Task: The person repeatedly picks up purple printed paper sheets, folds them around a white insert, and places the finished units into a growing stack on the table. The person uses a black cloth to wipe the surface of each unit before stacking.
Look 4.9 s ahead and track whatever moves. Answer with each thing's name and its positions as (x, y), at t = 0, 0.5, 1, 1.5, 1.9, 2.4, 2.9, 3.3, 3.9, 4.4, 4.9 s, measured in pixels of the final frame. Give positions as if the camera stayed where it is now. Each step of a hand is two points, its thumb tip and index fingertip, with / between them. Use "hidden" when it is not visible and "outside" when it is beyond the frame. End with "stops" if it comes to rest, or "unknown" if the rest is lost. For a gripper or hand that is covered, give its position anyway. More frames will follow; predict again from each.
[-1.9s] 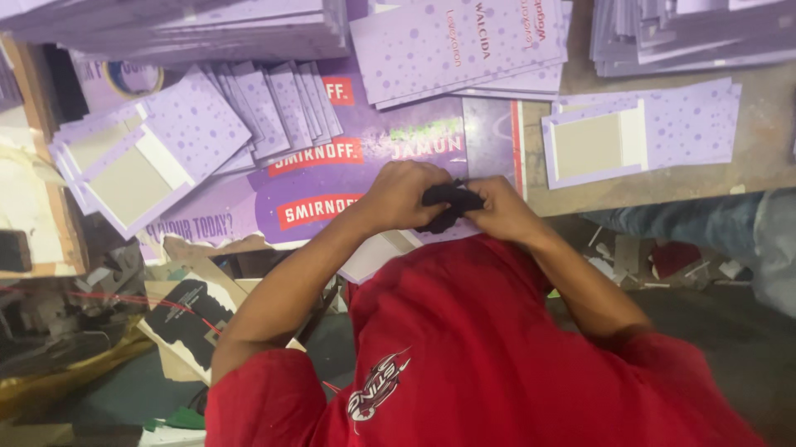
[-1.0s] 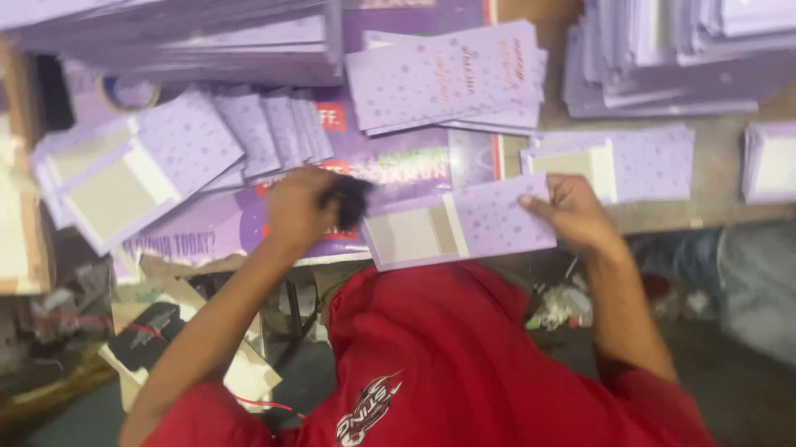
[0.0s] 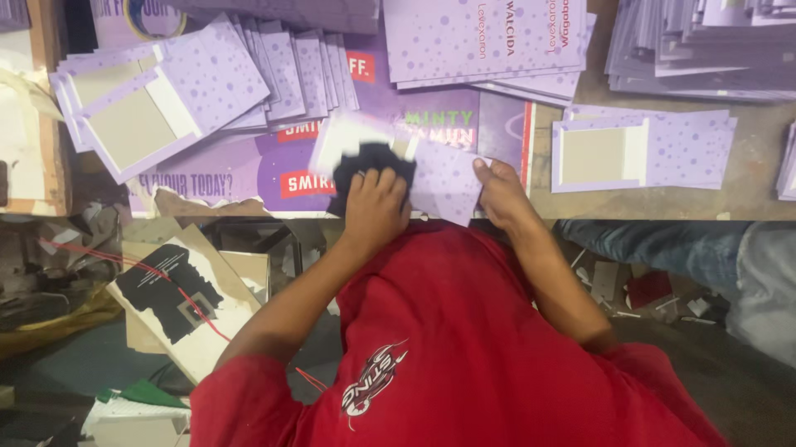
black cloth: (371, 171) (366, 202) (361, 191) (354, 189) (357, 204) (363, 114) stops
purple dotted sheet with white insert: (398, 168) (378, 179) (384, 171) (361, 173) (373, 174) (418, 172) (394, 175) (421, 155) (445, 160) (441, 146) (316, 162)
left hand: (407, 204)/(400, 194) (421, 217)/(421, 194) (414, 216)/(407, 194) (407, 220)/(413, 186) (378, 210)/(370, 190) (445, 187)/(441, 148) (447, 191)/(427, 146) (435, 189)/(428, 140) (448, 173)/(439, 141) (459, 226)/(448, 219) (261, 178)/(196, 160)
right hand: (478, 164)/(461, 165) (434, 159)/(445, 119) (456, 143)/(459, 128) (396, 192)/(407, 142) (429, 178)/(436, 137) (491, 168)/(483, 139) (432, 182)/(435, 132) (491, 146)/(479, 130) (483, 178)/(478, 172) (486, 165)/(484, 158) (419, 175)/(418, 142)

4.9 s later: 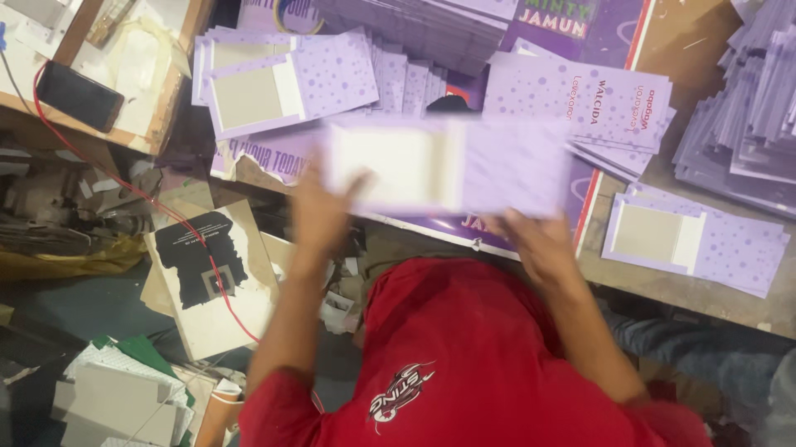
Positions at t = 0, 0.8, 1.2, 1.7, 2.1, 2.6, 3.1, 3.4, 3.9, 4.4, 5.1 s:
black cloth: (448, 106) (448, 106) (448, 106) (448, 106) (448, 106) (505, 166) (404, 174) (569, 195) (520, 135) (509, 138) (509, 138)
purple dotted sheet with white insert: (445, 166) (322, 78) stops
purple dotted sheet with grey insert: (576, 102) (576, 102) (603, 104) (596, 109) (592, 190) (537, 233) (505, 219) (490, 208) (512, 218) (509, 208) (548, 214)
left hand: (367, 172)/(316, 141) (425, 151)/(419, 136) (548, 110)/(516, 74) (524, 98)/(512, 89) (489, 190)/(502, 190) (438, 175)/(445, 154) (443, 168)/(436, 143) (541, 221)/(537, 183) (528, 149)/(537, 124) (536, 225)/(542, 195) (544, 226)/(551, 200)
right hand: (505, 209)/(510, 180) (627, 167)/(640, 156) (624, 148)/(665, 137) (635, 145)/(661, 147) (721, 215)/(659, 181) (593, 258)/(598, 251) (558, 241)/(560, 244) (555, 239)/(548, 259) (573, 238)/(576, 252) (554, 240)/(576, 200) (598, 238)/(605, 222)

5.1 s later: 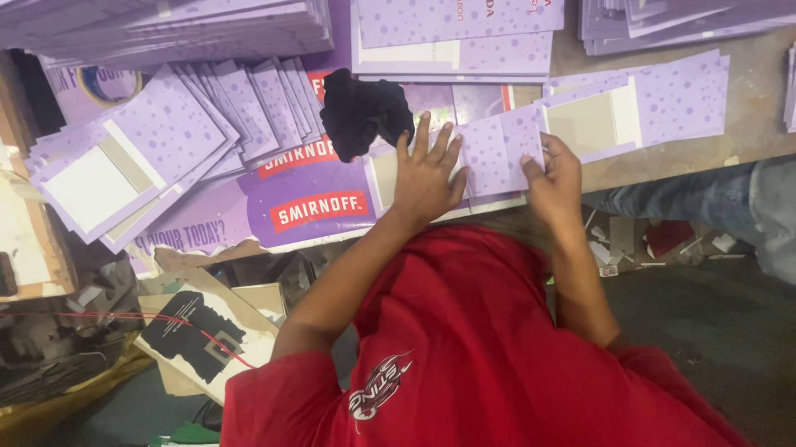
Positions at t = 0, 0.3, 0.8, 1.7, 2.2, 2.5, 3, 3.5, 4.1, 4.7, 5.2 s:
black cloth: (364, 112) (364, 112) (364, 112) (364, 112) (364, 112) (364, 112) (364, 112) (358, 131) (456, 190) (272, 232) (470, 173)
purple dotted sheet with grey insert: (458, 161) (422, 173) (420, 169) (493, 154) (179, 156) (121, 185) stops
purple dotted sheet with white insert: (460, 12) (460, 12) (460, 12) (460, 12) (460, 12) (460, 12) outside (460, 129) (374, 165) (387, 182) (387, 187)
left hand: (465, 171)/(458, 140) (461, 168)/(457, 130) (461, 169)/(457, 131) (411, 187)/(352, 152) (157, 207)/(109, 199) (86, 213)/outside (427, 48)/(396, 7) (381, 153)/(344, 110) (444, 216)/(444, 164) (268, 239)/(257, 226) (456, 195)/(449, 176)
right hand: (522, 157)/(523, 135) (435, 215)/(444, 172) (451, 203)/(464, 166) (552, 170)/(565, 144) (445, 145)/(438, 134) (454, 86)/(475, 49) (515, 14)/outside (519, 173)/(518, 154) (463, 183)/(450, 179) (494, 191)/(470, 180) (464, 171)/(463, 157)

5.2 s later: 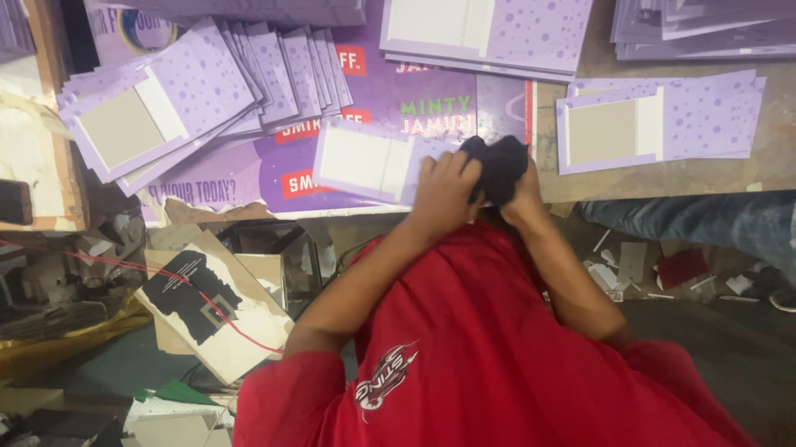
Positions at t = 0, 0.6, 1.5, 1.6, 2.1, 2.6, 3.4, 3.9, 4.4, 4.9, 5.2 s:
black cloth: (494, 168) (317, 156) stops
purple dotted sheet with white insert: (410, 169) (437, 163) (420, 159) (420, 168) (454, 161) (456, 143) (478, 147) (470, 148) (460, 140) (449, 148) (429, 147)
left hand: (474, 190)/(470, 169) (474, 169)/(466, 123) (472, 163)/(473, 123) (470, 166)/(474, 123) (469, 162)/(471, 127) (466, 159)/(467, 114) (477, 163)/(474, 122) (472, 165)/(465, 114) (472, 192)/(464, 119) (461, 194)/(463, 123) (436, 201)/(426, 127)
right hand: (483, 169)/(484, 154) (497, 132)/(516, 121) (473, 153)/(489, 121) (478, 147)/(488, 124) (530, 133)/(533, 113) (527, 147)/(522, 125) (546, 138)/(574, 102) (477, 140)/(485, 128) (482, 115)/(488, 109) (481, 134)/(487, 120) (455, 144)/(459, 127)

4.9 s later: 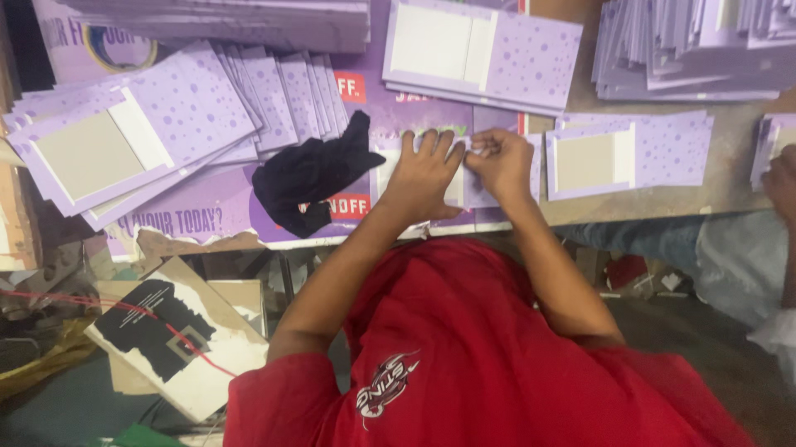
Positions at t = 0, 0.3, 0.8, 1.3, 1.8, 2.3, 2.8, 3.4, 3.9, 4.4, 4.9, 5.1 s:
purple dotted sheet with white insert: (455, 175) (438, 176) (429, 181) (416, 177) (422, 173) (411, 174) (408, 173) (413, 176) (405, 170) stops
left hand: (456, 214)/(458, 145) (430, 221)/(423, 149) (378, 188)/(352, 193) (366, 182)/(365, 176) (373, 179)/(373, 176) (353, 184)/(347, 184) (351, 185)/(350, 178) (361, 186)/(362, 183) (346, 182)/(325, 198) (345, 178)/(333, 182) stops
right hand: (471, 154)/(476, 140) (447, 163)/(450, 147) (441, 162)/(447, 149) (426, 143)/(434, 136) (424, 160)/(434, 161) (426, 160)/(433, 158) (417, 139)/(427, 140) (426, 178)/(433, 179) (427, 192)/(433, 184) (420, 172)/(431, 170) (424, 199)/(434, 193) (424, 202)/(431, 193)

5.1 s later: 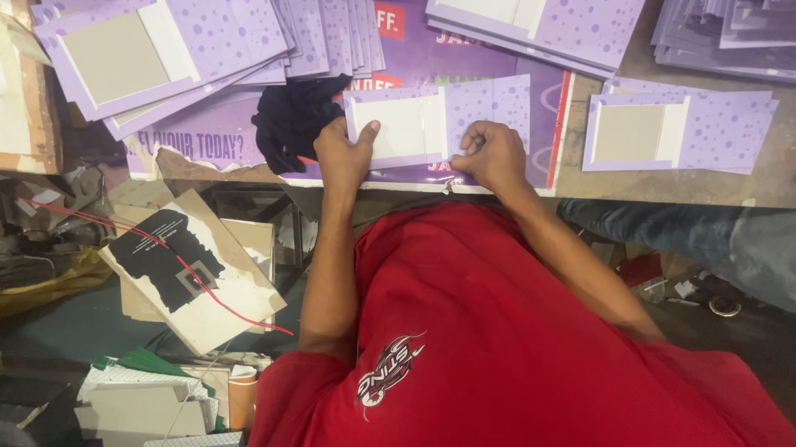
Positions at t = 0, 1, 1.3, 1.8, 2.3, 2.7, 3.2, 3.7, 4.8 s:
purple dotted sheet with white insert: (438, 122) (436, 122) (433, 121) (455, 110) (462, 91) (184, 68) (145, 40) (175, 16) (238, 14)
purple dotted sheet with white insert: (536, 19) (536, 19) (536, 19) (536, 19) (536, 19) (536, 19) (536, 19) (536, 19) outside
left hand: (375, 123)/(364, 125) (373, 125)/(364, 120) (371, 123)/(364, 116) (441, 135)/(431, 106) (439, 103)/(429, 75) (77, 108)/(35, 84) (70, 81)/(27, 75) (90, 16)/(57, 24) outside
right hand: (456, 163)/(465, 154) (449, 93)/(463, 94) (448, 78)/(461, 87) (482, 126)/(503, 103) (491, 106)/(492, 93) (327, 61)/(328, 44) (252, 28)/outside (256, 34)/outside (605, 43)/(634, 42)

